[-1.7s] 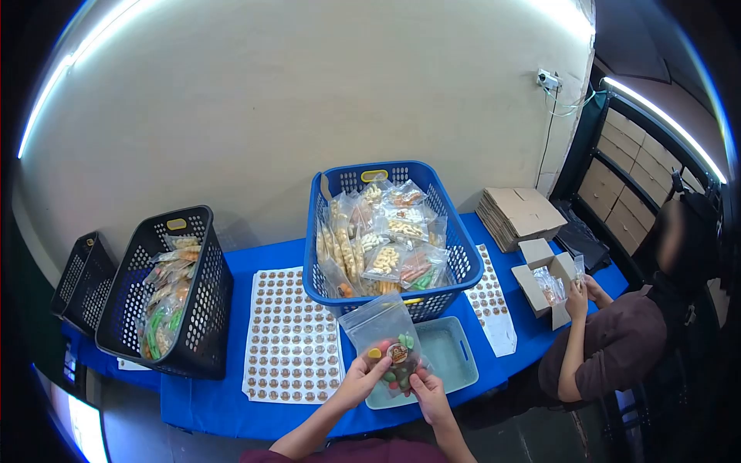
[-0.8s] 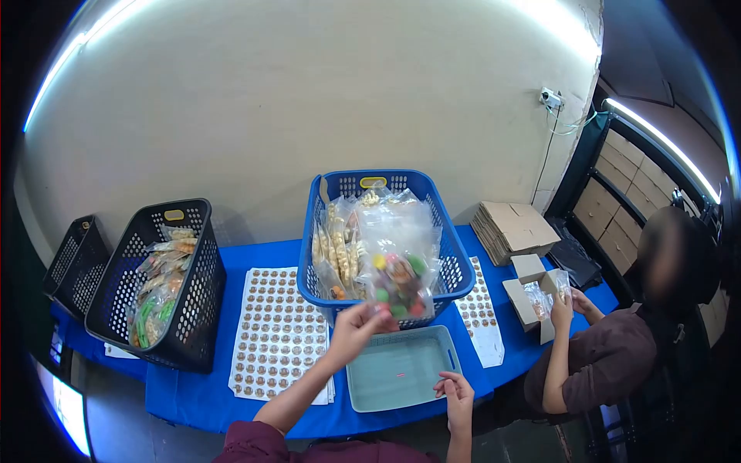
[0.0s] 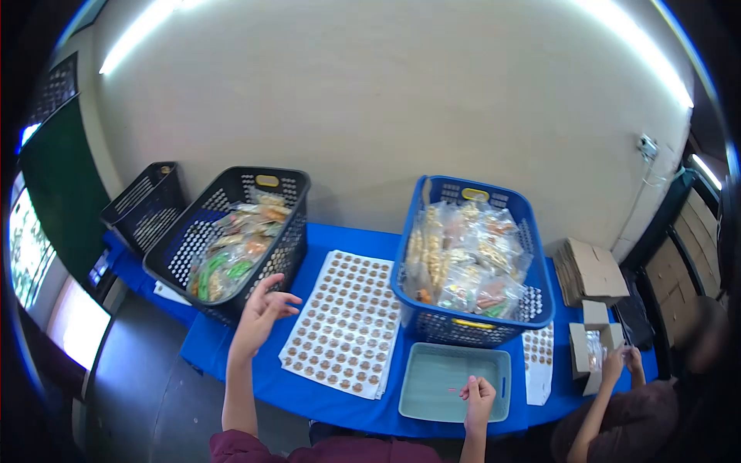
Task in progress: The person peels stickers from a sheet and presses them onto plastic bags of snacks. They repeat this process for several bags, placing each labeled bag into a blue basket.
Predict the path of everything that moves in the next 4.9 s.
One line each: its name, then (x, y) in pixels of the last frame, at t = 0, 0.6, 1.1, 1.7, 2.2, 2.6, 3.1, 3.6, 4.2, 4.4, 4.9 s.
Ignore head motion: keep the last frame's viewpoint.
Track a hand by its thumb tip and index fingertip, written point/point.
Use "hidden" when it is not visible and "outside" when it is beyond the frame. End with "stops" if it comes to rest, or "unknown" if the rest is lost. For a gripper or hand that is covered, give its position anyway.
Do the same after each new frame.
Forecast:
clear bag of brown square snacks: hidden (270, 215) (270, 215) (269, 214) (246, 206) (266, 284) (278, 342) (207, 287) (200, 274) (204, 276) (206, 277)
left hand: (280, 296)/(281, 278) (185, 234)/(190, 227) (243, 241)/(244, 235) (253, 237)/(255, 229) (236, 195)/(237, 191) (231, 275)/(228, 255) (260, 347)/(275, 337) (187, 278)/(204, 271) stops
right hand: (472, 377)/(468, 391) (381, 341)/(378, 341) (356, 360)/(354, 360) (335, 382)/(333, 380) (325, 384)/(323, 382) (276, 357)/(280, 348) (281, 357)/(284, 355) (353, 377)/(361, 374) (352, 394)/(364, 386) stops

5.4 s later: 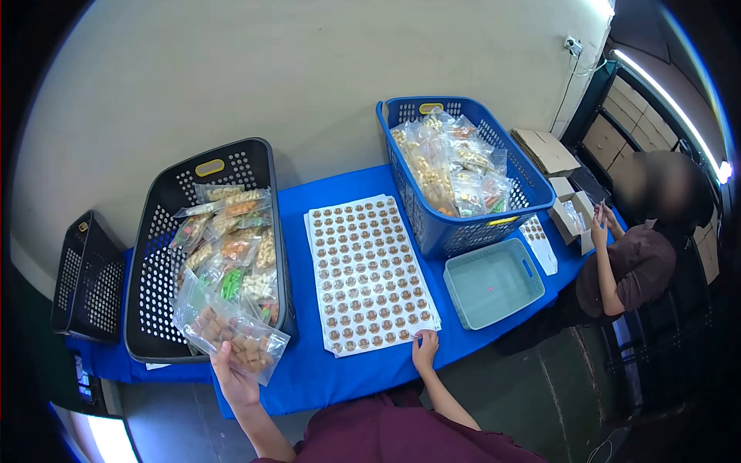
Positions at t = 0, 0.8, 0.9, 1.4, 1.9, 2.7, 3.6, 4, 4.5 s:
clear bag of brown square snacks: (229, 331) (324, 314) (341, 316) (354, 328) (356, 330) (363, 335) (381, 326) (433, 306) (493, 276)
round brown sticker: (419, 338) (411, 316) (395, 328) (361, 335) (363, 339) (365, 343) (384, 337) (437, 315) (494, 285)
left hand: (220, 346)/(219, 321) (328, 328)/(332, 312) (343, 331)/(349, 320) (346, 336)/(357, 336) (349, 339)/(361, 340) (360, 350)/(365, 342) (373, 327)/(382, 327) (430, 313)/(431, 305) (491, 290)/(484, 280)
right hand: (415, 340)/(418, 335) (417, 319)/(417, 314) (404, 330)/(403, 325) (373, 336)/(372, 315) (373, 341)/(382, 320) (366, 349)/(370, 329) (385, 350)/(395, 331) (445, 306)/(444, 309) (503, 276)/(498, 282)

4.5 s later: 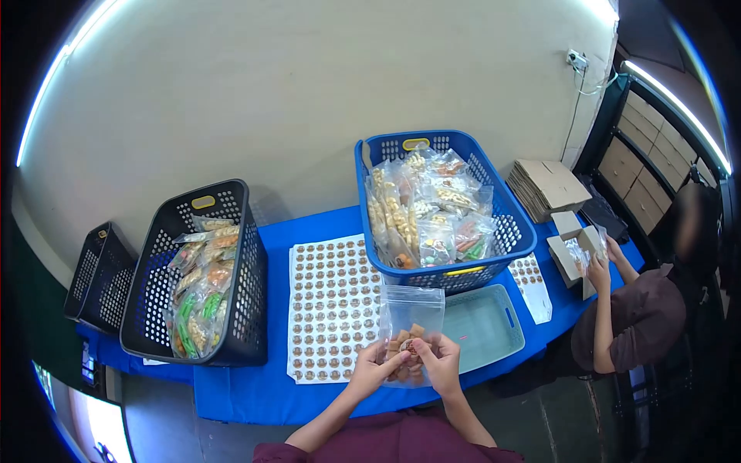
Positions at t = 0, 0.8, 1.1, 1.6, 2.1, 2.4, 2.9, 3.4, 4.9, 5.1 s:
clear bag of brown square snacks: (411, 338) (421, 322) (440, 319) (423, 305) (427, 295) (417, 297) (422, 293) (415, 301) (387, 307) (383, 302)
round brown sticker: (410, 347) (422, 331) (441, 329) (434, 317) (428, 304) (418, 305) (422, 302) hidden hidden hidden
left hand: (405, 352)/(406, 339) (412, 328)/(416, 327) (439, 334)/(436, 323) (422, 314)/(418, 311) (420, 310)/(419, 309) (409, 307)/(410, 309) (421, 311)/(415, 305) (411, 305)/(406, 308) (379, 291)/(375, 299) (366, 284)/(364, 295)
right hand: (418, 340)/(416, 345) (428, 343)/(428, 333) (446, 325)/(446, 321) (431, 311)/(429, 312) (431, 299)/(429, 299) (421, 310)/(419, 299) (427, 299)/(425, 298) (420, 307)/(420, 304) (400, 310)/(408, 315) (404, 315)/(412, 322)

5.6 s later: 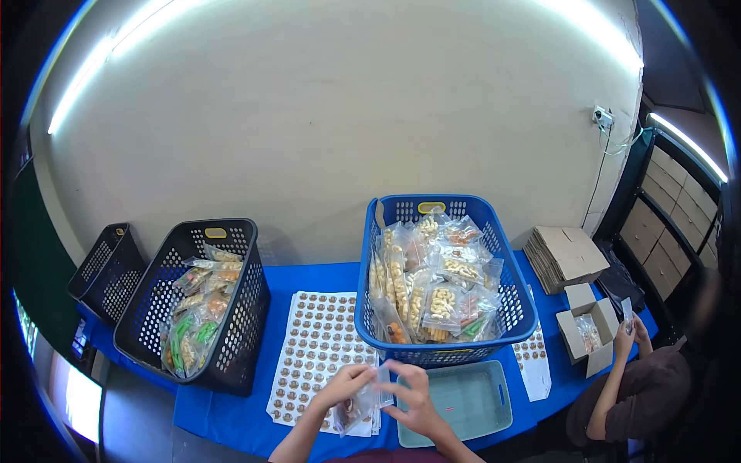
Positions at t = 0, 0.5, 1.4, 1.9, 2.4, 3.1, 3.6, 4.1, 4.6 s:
clear bag of brown square snacks: (361, 397) (373, 395) (308, 383) (512, 355) (401, 369) (408, 369) (431, 300) (439, 307) (439, 307)
round brown sticker: hidden hidden (316, 387) (360, 381) (400, 373) (413, 385) hidden hidden hidden
left hand: (373, 373)/(375, 379) (377, 390)/(381, 383) (294, 345)/(295, 353) (340, 365)/(368, 366) (385, 386)/(390, 390) (400, 402)/(405, 393) (412, 327)/(413, 310) (398, 330)/(394, 301) (221, 378)/(216, 359)
right hand: (383, 395)/(384, 385) (390, 391)/(399, 393) (376, 396)/(373, 396) (469, 389)/(458, 392) (412, 405)/(407, 406) (431, 417)/(421, 427) (498, 435)/(491, 437) (498, 438)/(491, 440) (459, 405)/(452, 410)

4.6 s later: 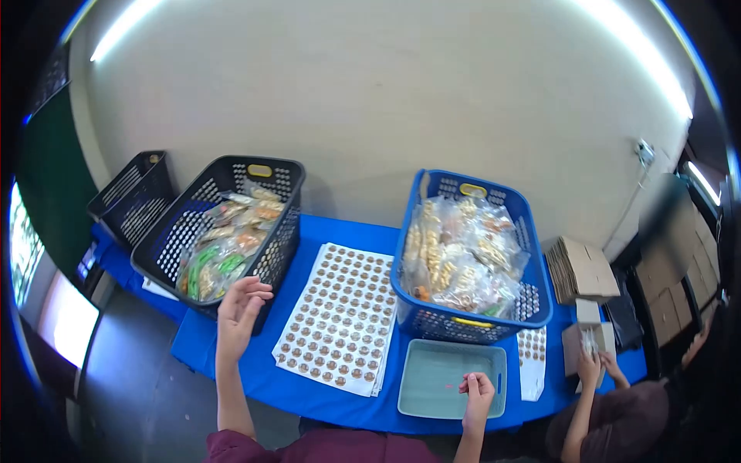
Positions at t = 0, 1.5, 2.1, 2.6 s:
left hand: (259, 299)/(258, 279) (273, 216)/(269, 210) (264, 207)/(265, 207) (268, 208)/(268, 204)
right hand: (472, 374)/(465, 378) (349, 402)/(352, 398) (359, 399)/(359, 395) (361, 377)/(356, 371)

